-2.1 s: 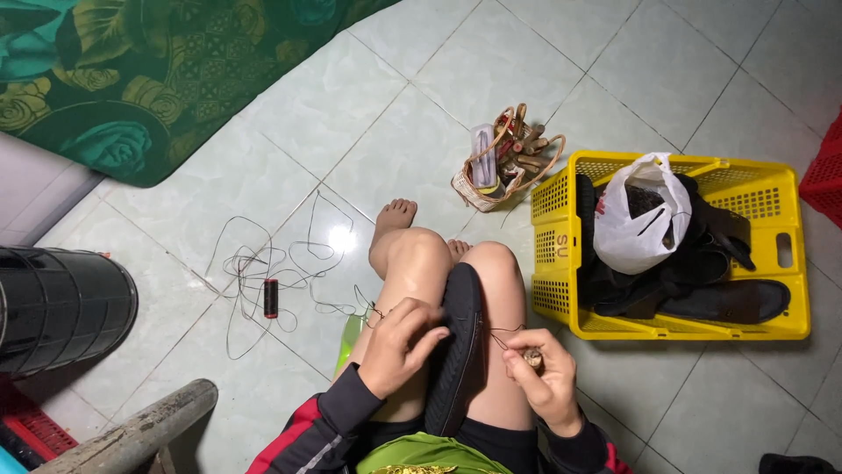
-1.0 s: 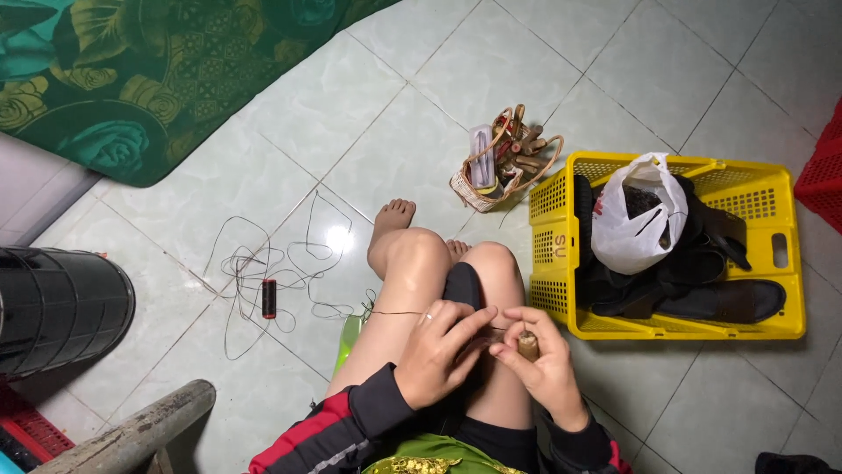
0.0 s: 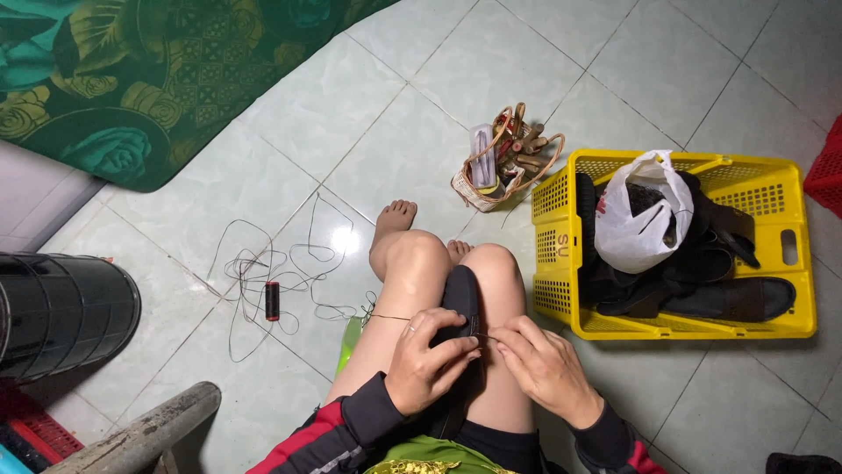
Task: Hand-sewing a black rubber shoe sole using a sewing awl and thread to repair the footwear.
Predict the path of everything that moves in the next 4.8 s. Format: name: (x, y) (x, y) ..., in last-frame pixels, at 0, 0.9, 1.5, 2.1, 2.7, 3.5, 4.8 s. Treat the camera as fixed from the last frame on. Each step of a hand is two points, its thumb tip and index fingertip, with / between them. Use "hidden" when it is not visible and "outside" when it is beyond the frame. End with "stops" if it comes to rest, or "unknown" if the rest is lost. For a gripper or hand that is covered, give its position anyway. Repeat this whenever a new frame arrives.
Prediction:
left hand: (474, 351)/(471, 340) (469, 353)/(469, 342) (467, 355)/(468, 344) (468, 355)/(468, 345) (466, 354)/(469, 343) (465, 354)/(467, 345) (479, 363)/(463, 309)

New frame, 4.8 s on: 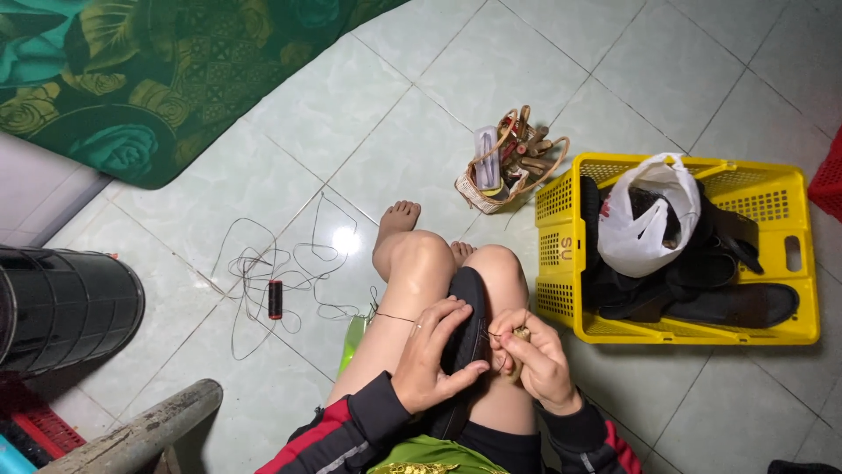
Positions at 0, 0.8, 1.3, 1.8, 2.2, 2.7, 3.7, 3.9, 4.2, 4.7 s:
wooden-handled sewing awl: (518, 338) (530, 352) (532, 354) (526, 338) (505, 331) (502, 323) (503, 328) (508, 333) (508, 340) (502, 333)
black sewing thread: (393, 317) (388, 320) (425, 287) (405, 288) (409, 265) (396, 281) (396, 281) (396, 281) (396, 281) (382, 309)
left hand: (483, 363)/(467, 308) (471, 359)/(445, 319) (455, 243)/(480, 267) (443, 203)/(440, 233) (468, 345)/(472, 293) (466, 344)/(473, 297) (471, 355)/(476, 296) (470, 359)/(476, 301) (465, 361)/(476, 303) (455, 357)/(443, 358)
right hand: (504, 336)/(500, 340) (497, 359)/(499, 323) (502, 347)/(491, 344) (507, 341)/(501, 321) (513, 335)/(487, 309) (531, 327)/(485, 310) (509, 343)/(486, 317) (524, 349)/(493, 326) (521, 353)/(490, 329) (499, 343)/(488, 318)

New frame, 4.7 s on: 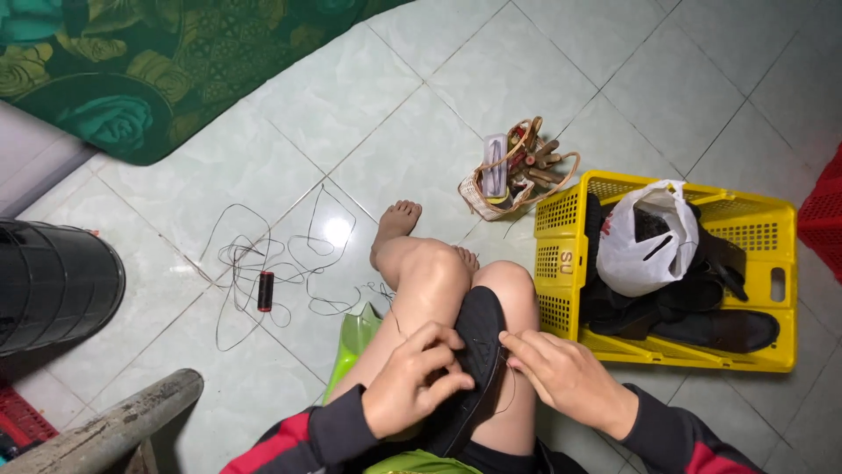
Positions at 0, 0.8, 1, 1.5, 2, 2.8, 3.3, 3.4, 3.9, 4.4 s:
wooden-handled sewing awl: (516, 353) (552, 338) (541, 354) (541, 360) (590, 371) (536, 352) (531, 346) (530, 350) (515, 356) (511, 361)
black sewing thread: (397, 321) (389, 331) (386, 330) (394, 339) (402, 336) (445, 298) (427, 285) (439, 299) (403, 295) (403, 295)
left hand: (473, 378)/(458, 377) (472, 346)/(485, 328) (453, 351)/(467, 332) (503, 360)/(520, 348) (511, 375)/(497, 361) (481, 255)/(495, 281) (434, 223)/(436, 225) (422, 267)/(447, 244) (477, 373)/(488, 315) (478, 375)/(487, 315)
right hand: (512, 363)/(502, 336) (578, 355)/(537, 324) (572, 375)/(532, 343) (536, 367)/(528, 352) (595, 350)/(586, 334) (509, 340)/(501, 320) (511, 353)/(509, 319) (527, 364)/(513, 332) (530, 370)/(500, 342) (526, 373)/(499, 345)

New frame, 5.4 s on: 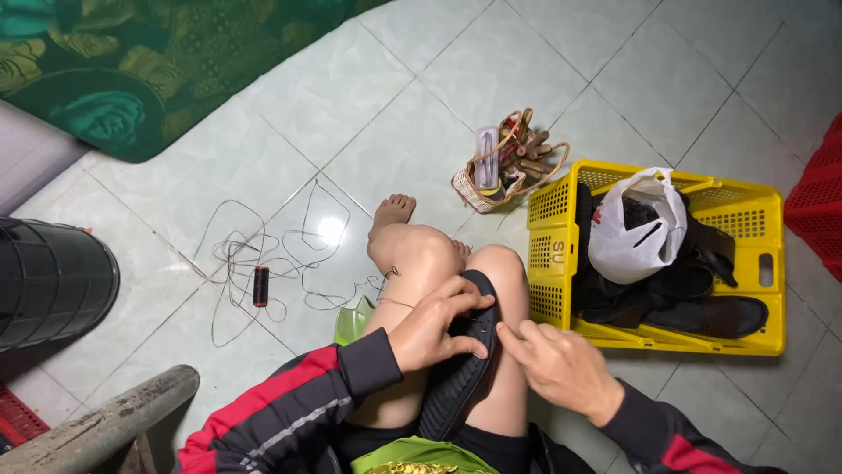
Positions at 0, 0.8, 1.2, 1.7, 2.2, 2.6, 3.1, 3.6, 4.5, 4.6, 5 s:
black rubber-soled shoe: (462, 357) (462, 356) (466, 354) (464, 356) (479, 362) (484, 364) (489, 364) (491, 365) (478, 355) stops
wooden-handled sewing awl: (510, 338) (507, 345) (516, 341) (550, 346) (548, 343) (567, 348) (544, 357) (529, 335) (500, 392) (509, 393) (527, 381)
black sewing thread: (391, 290) (390, 308) (394, 311) (397, 316) (400, 323) (402, 322) (401, 321) (400, 320) (374, 302) (385, 305) (386, 303)
left hand: (489, 359)/(494, 302) (465, 332)/(463, 327) (466, 346)/(472, 325) (453, 344)/(478, 322) (470, 357)/(478, 333) (467, 353)/(474, 334) (466, 350)/(477, 337) (470, 352)/(480, 340) (438, 329)/(423, 304) (467, 346)/(441, 340) (452, 320)/(469, 323)
right hand: (522, 350)/(503, 333) (497, 352)/(500, 334) (514, 355)/(505, 332) (571, 371)/(537, 333) (524, 344)/(524, 328) (551, 341)/(538, 332) (527, 351)/(541, 361) (511, 332)/(509, 334) (483, 378)/(488, 385) (489, 379)/(491, 386) (506, 377)/(502, 384)

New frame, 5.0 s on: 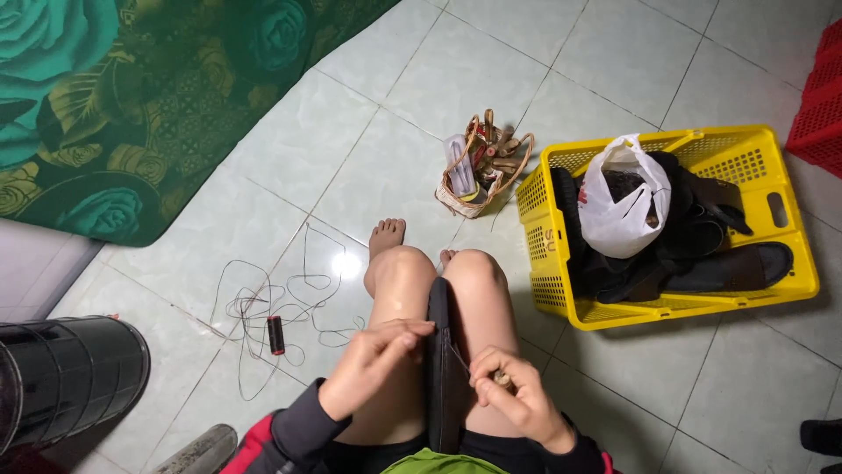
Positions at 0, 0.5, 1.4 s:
wooden-handled sewing awl: (501, 379) (503, 361) (503, 348)
black sewing thread: (362, 329) (373, 325) (397, 321)
left hand: (412, 334)/(434, 333) (438, 367)/(413, 348) (353, 297)/(361, 319)
right hand: (479, 379)/(477, 386) (483, 363)/(481, 367) (485, 352)/(485, 355)

